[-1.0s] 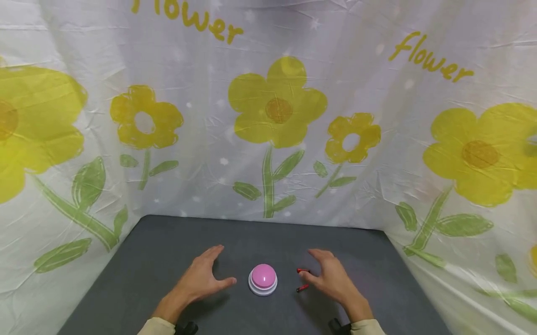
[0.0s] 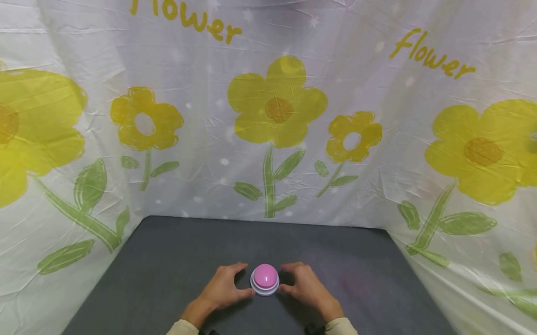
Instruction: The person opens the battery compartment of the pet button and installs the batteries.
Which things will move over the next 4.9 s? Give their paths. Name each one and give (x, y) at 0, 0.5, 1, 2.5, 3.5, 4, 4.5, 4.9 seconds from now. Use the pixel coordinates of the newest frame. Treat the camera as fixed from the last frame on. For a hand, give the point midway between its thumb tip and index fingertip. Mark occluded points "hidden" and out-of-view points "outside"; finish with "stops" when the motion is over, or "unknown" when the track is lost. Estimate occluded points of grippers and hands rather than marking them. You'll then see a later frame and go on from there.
pink and white pet button: (264, 279) (264, 280) (265, 280) (260, 256) (257, 266) (257, 274) (256, 278) (256, 278)
white battery cover: hidden hidden hidden (260, 250) (258, 257) (257, 266) (256, 270) (256, 270)
left hand: (247, 278) (252, 279) (253, 280) (246, 253) (244, 263) (243, 271) (243, 276) (243, 277)
right hand: (274, 276) (268, 278) (268, 278) (266, 256) (265, 264) (265, 275) (263, 279) (263, 279)

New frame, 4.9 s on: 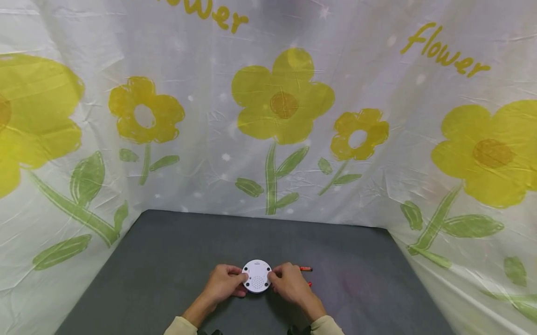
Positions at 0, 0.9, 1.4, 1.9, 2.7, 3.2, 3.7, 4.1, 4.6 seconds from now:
white battery cover: (257, 268) (255, 268) (255, 269) (256, 267) (268, 261) (307, 258) (326, 277) (328, 286) (328, 285)
right hand: (264, 278) (253, 266) (250, 266) (250, 267) (266, 255) (303, 254) (322, 273) (324, 281) (322, 276)

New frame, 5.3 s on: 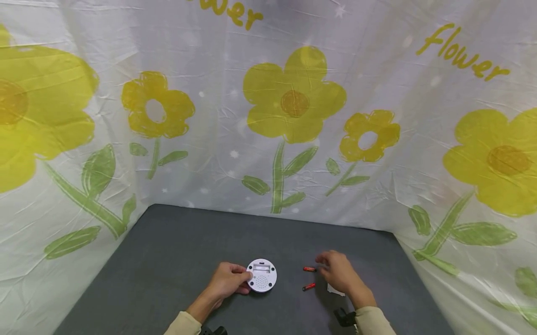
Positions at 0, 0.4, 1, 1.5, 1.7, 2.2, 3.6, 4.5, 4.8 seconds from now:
red battery: (310, 269) (310, 269) (308, 268) (306, 259) (302, 255) (287, 249) (261, 266) stops
right hand: (313, 266) (306, 268) (304, 271) (303, 262) (299, 258) (284, 252) (260, 265) (265, 264) (265, 266)

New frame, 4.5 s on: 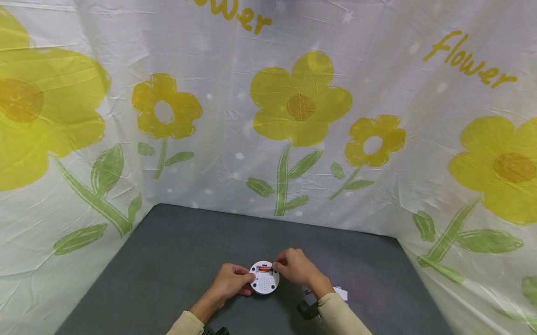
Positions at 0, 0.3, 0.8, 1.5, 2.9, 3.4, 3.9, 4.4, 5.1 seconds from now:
red battery: (308, 291) (308, 291) (308, 291) (308, 291) (309, 290) (305, 281) (294, 271) (281, 263) (263, 264)
right hand: (268, 265) (268, 268) (268, 269) (280, 270) (304, 288) (299, 281) (289, 270) (277, 263) (258, 266)

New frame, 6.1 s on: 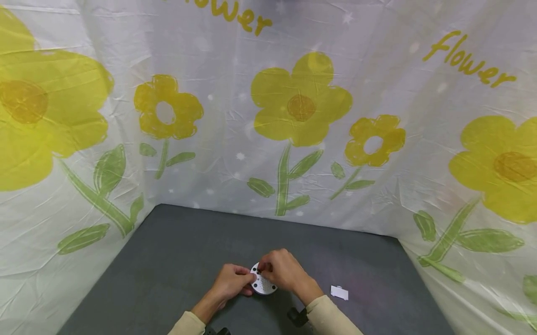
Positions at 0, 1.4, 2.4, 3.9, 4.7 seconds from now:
white battery cover: (339, 292) (339, 292) (339, 292) (338, 291) (322, 273)
right hand: (256, 270) (259, 266) (311, 268) (331, 291) (314, 275)

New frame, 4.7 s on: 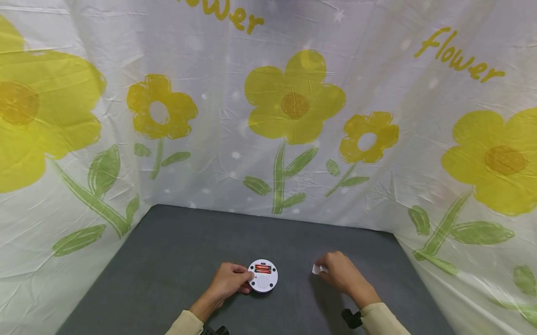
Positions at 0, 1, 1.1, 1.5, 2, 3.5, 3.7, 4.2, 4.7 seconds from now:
white battery cover: (318, 269) (278, 257) (275, 257) (266, 259) (261, 265) stops
right hand: (311, 271) (274, 258) (270, 258) (263, 259) (256, 264) (267, 264) (266, 265) (266, 264) (272, 275)

